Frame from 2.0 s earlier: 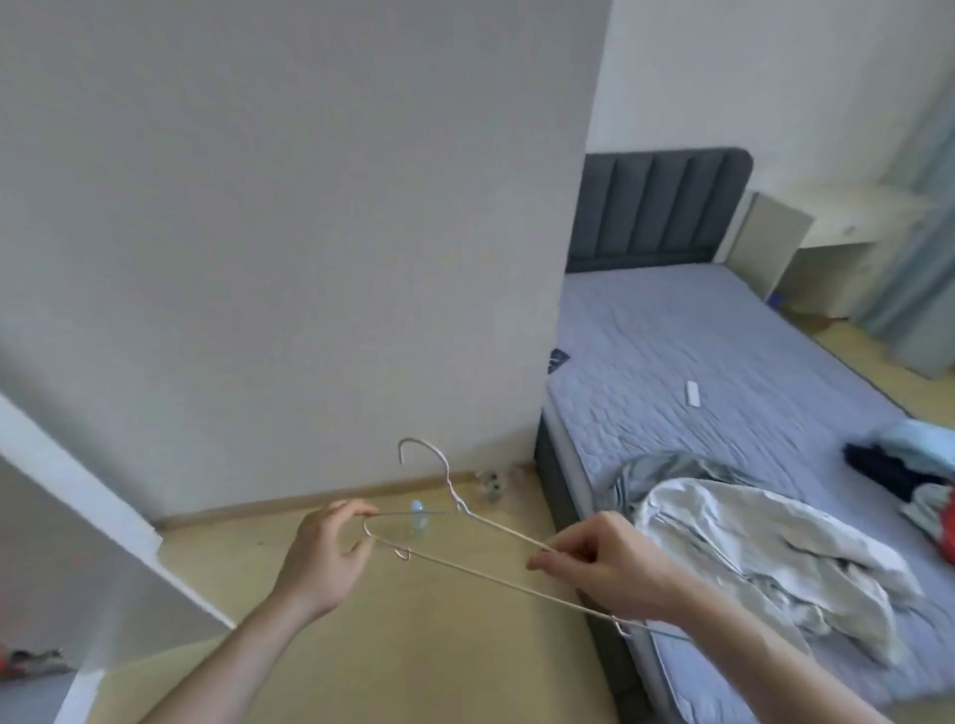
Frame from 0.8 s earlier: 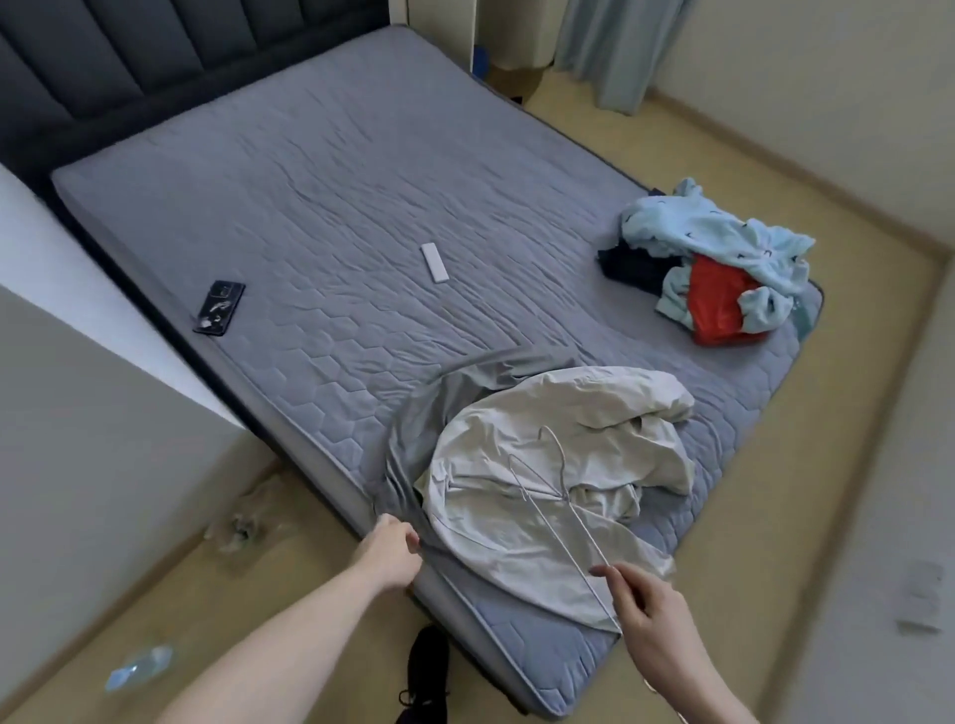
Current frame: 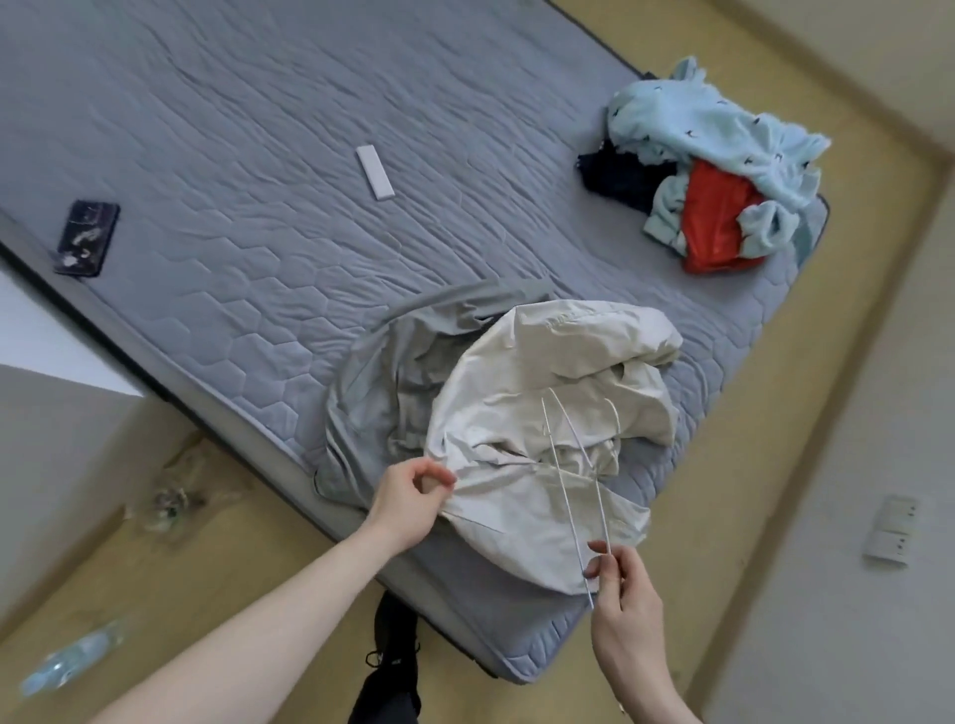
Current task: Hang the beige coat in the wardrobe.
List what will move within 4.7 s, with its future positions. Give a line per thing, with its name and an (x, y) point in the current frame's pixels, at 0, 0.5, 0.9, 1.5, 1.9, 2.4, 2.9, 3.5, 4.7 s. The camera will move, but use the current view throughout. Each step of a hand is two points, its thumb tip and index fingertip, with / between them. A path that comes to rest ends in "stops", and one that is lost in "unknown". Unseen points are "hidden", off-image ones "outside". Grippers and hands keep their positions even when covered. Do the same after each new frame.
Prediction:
white wire hanger: (588, 500) (860, 611) outside hidden hidden hidden hidden hidden hidden
beige coat with black lettering: (549, 433) (738, 557) outside outside hidden hidden hidden hidden hidden
left hand: (452, 486)/(454, 486) (861, 710)/(856, 691) outside unknown
right hand: (607, 556)/(584, 557) outside outside unknown

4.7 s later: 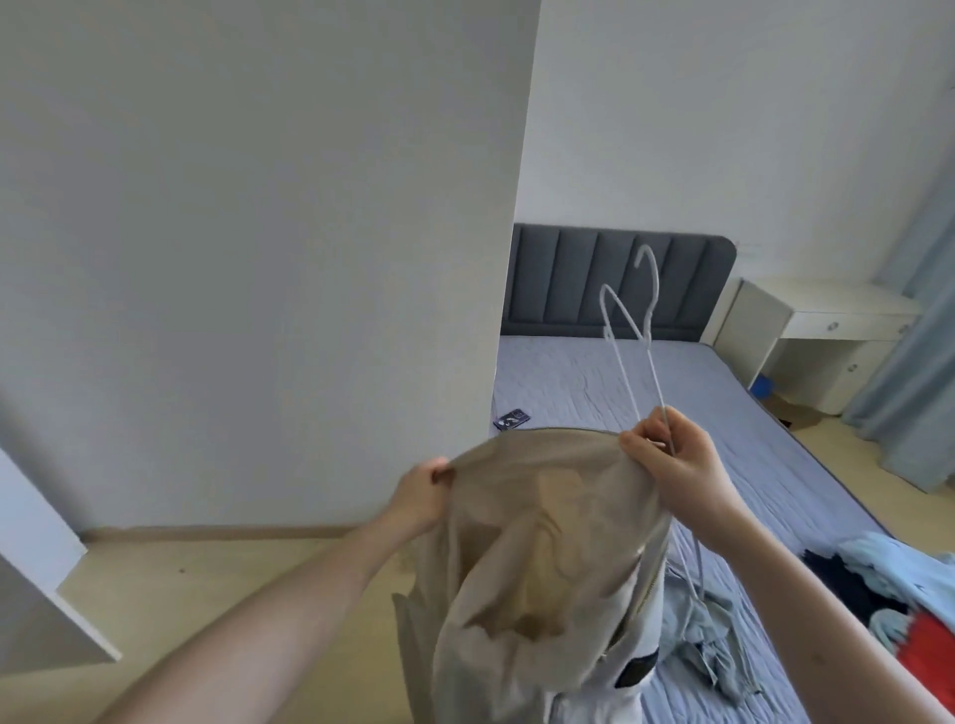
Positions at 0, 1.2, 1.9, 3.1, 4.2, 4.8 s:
white wire hanger: (651, 403) (515, 376) (631, 356) (581, 451) (498, 464) (492, 487)
beige coat with black lettering: (537, 582) (487, 584) (554, 593) (395, 510) (296, 515) (383, 516)
left hand: (451, 471)/(452, 491) (420, 617)/(423, 608) (467, 598)/(462, 619) (375, 293)/(368, 303) (322, 315)/(279, 319) (429, 331)/(376, 361)
right hand: (620, 436)/(653, 450) (501, 428)/(531, 420) (626, 413)/(666, 417) (586, 443)/(620, 483) (549, 436)/(531, 461) (513, 466)/(536, 515)

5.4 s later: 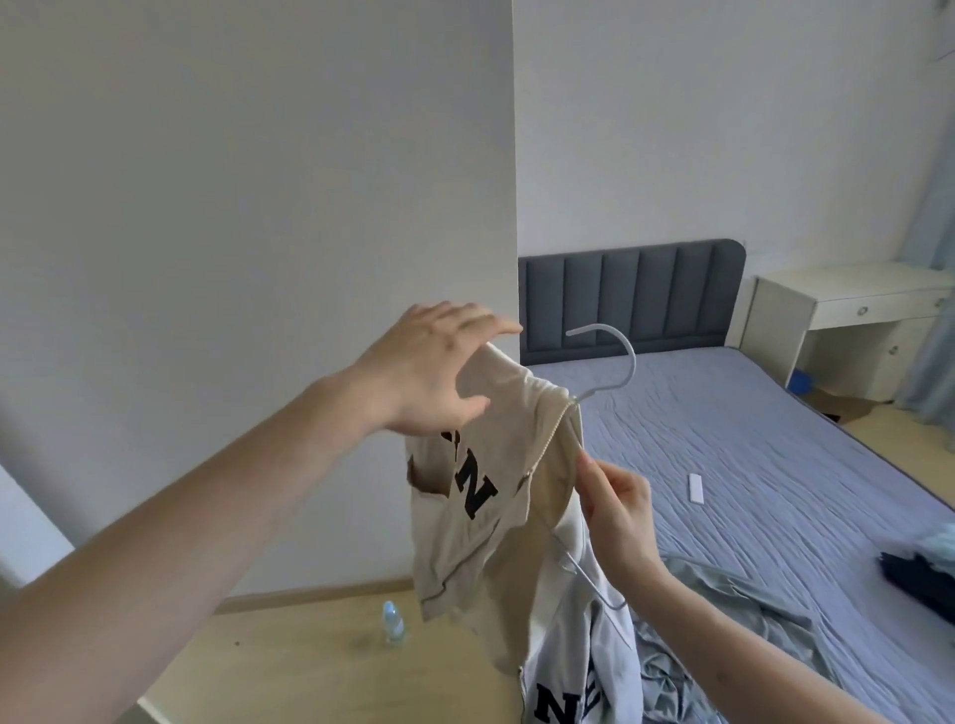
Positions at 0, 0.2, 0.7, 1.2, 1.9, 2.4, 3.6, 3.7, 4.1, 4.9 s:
white wire hanger: (560, 470) (557, 457) (543, 440) (508, 436) (439, 424) (498, 372) (410, 465) (391, 483) (275, 545) outside
beige coat with black lettering: (522, 537) (520, 523) (463, 533) (426, 538) (477, 508) (519, 487) (460, 532) (450, 540) (353, 605) outside
left hand: (492, 401)/(514, 341) (517, 382)/(492, 383) (487, 369)/(434, 365) (433, 356)/(375, 352) (389, 391)/(337, 405) (435, 328)/(391, 359) (342, 443)/(323, 459) (324, 467)/(311, 471) (209, 577)/(174, 530) outside
right hand: (578, 454)/(612, 510) (594, 451)/(625, 506) (664, 485)/(638, 494) (529, 581)/(535, 591) (621, 316)/(607, 320) (483, 479)/(492, 491) (496, 446)/(530, 458) (481, 456)/(517, 466) (375, 507)/(423, 504) outside

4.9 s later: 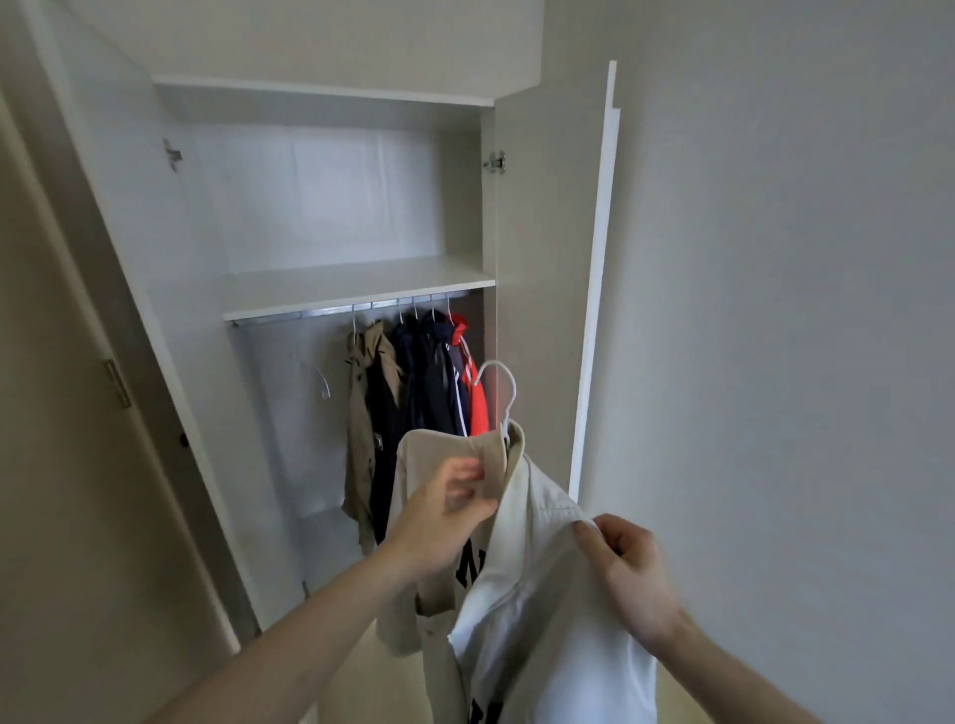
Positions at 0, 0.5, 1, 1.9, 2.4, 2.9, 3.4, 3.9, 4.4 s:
white wire hanger: (504, 490) (425, 419) (392, 366) (364, 375) (347, 369) (320, 365) hidden hidden hidden
beige coat with black lettering: (515, 590) (444, 502) (412, 437) (374, 434) (368, 435) (337, 450) (324, 434) (343, 423) (342, 428)
white wire hanger: (312, 366) (312, 366) (312, 366) (312, 366) (314, 366) (283, 368) (276, 363) (277, 363) (284, 359)
left hand: (498, 499)/(487, 463) (423, 430)/(430, 406) (391, 375)/(391, 359) (322, 372)/(306, 375) (322, 381)/(324, 383) (291, 382)/(291, 388) (284, 378)/(282, 385) (286, 382)/(288, 382) (289, 381)/(293, 376)
right hand: (576, 527)/(607, 565) (473, 449)/(487, 462) (426, 389)/(436, 396) (384, 394)/(382, 395) (365, 387)/(371, 390) (329, 376)/(327, 391) (321, 352)/(317, 356) (333, 345)/(329, 355) (337, 358)/(340, 367)

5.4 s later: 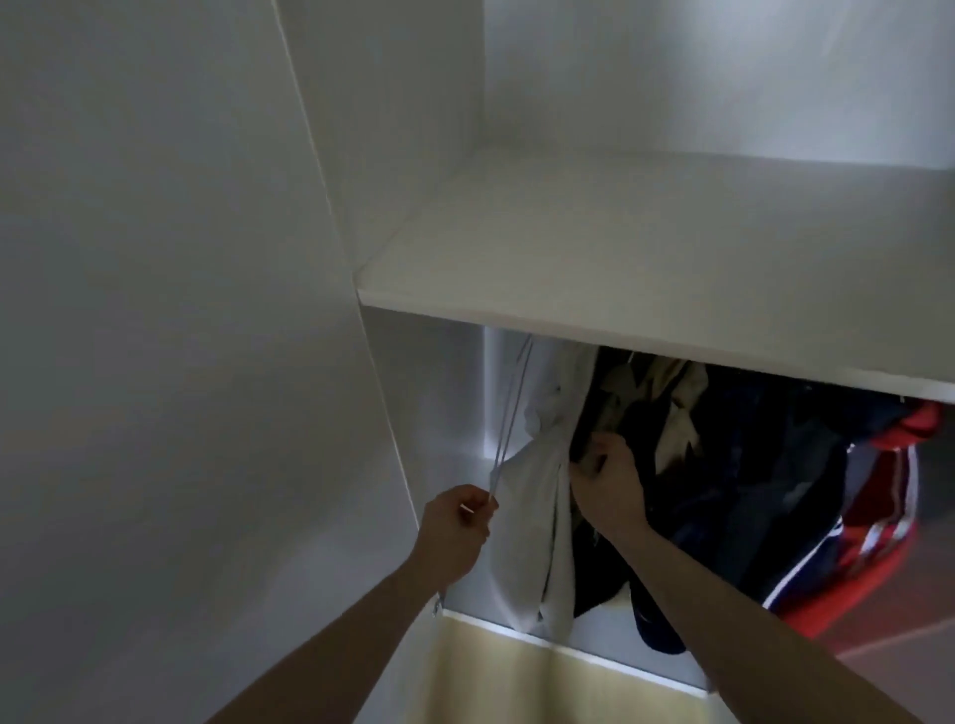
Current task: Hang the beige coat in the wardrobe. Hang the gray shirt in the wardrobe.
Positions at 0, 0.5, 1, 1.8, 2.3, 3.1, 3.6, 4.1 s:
white wire hanger: (504, 440) (531, 598) outside hidden hidden hidden hidden hidden
left hand: (488, 508)/(492, 514) (509, 709)/(513, 722) outside unknown
right hand: (571, 466)/(587, 447) outside outside unknown

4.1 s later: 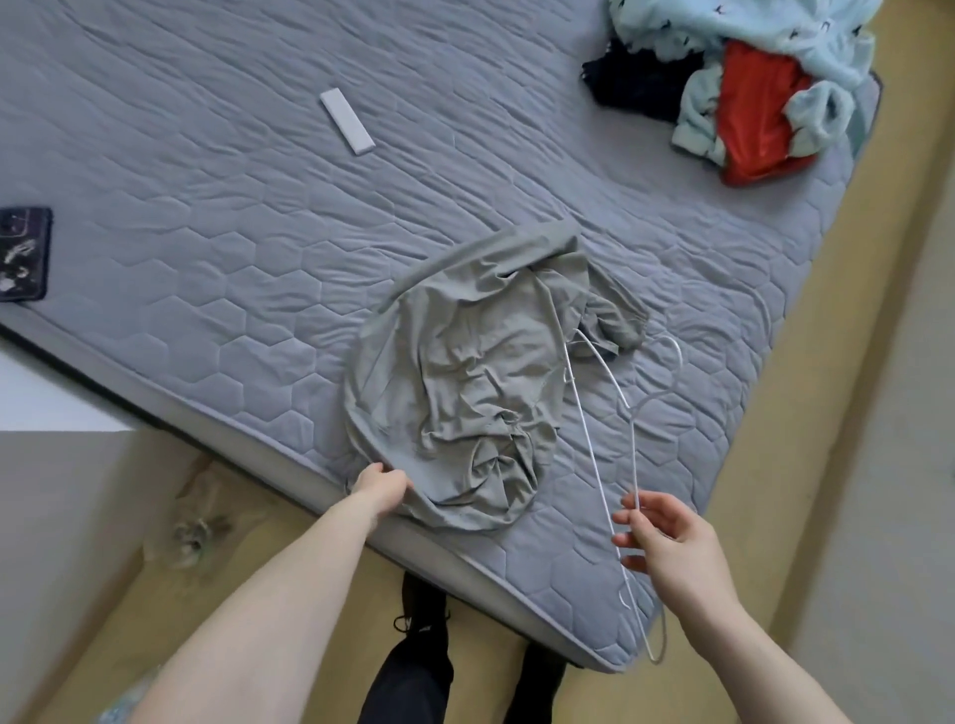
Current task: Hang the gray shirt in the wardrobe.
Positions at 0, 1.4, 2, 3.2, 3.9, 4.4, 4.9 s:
gray shirt: (477, 381) (492, 368) outside hidden hidden hidden hidden
white wire hanger: (615, 470) (596, 503) hidden hidden hidden hidden hidden
left hand: (406, 486)/(400, 475) (426, 480)/(422, 468) unknown
right hand: (637, 513)/(623, 507) (623, 556)/(611, 555) unknown

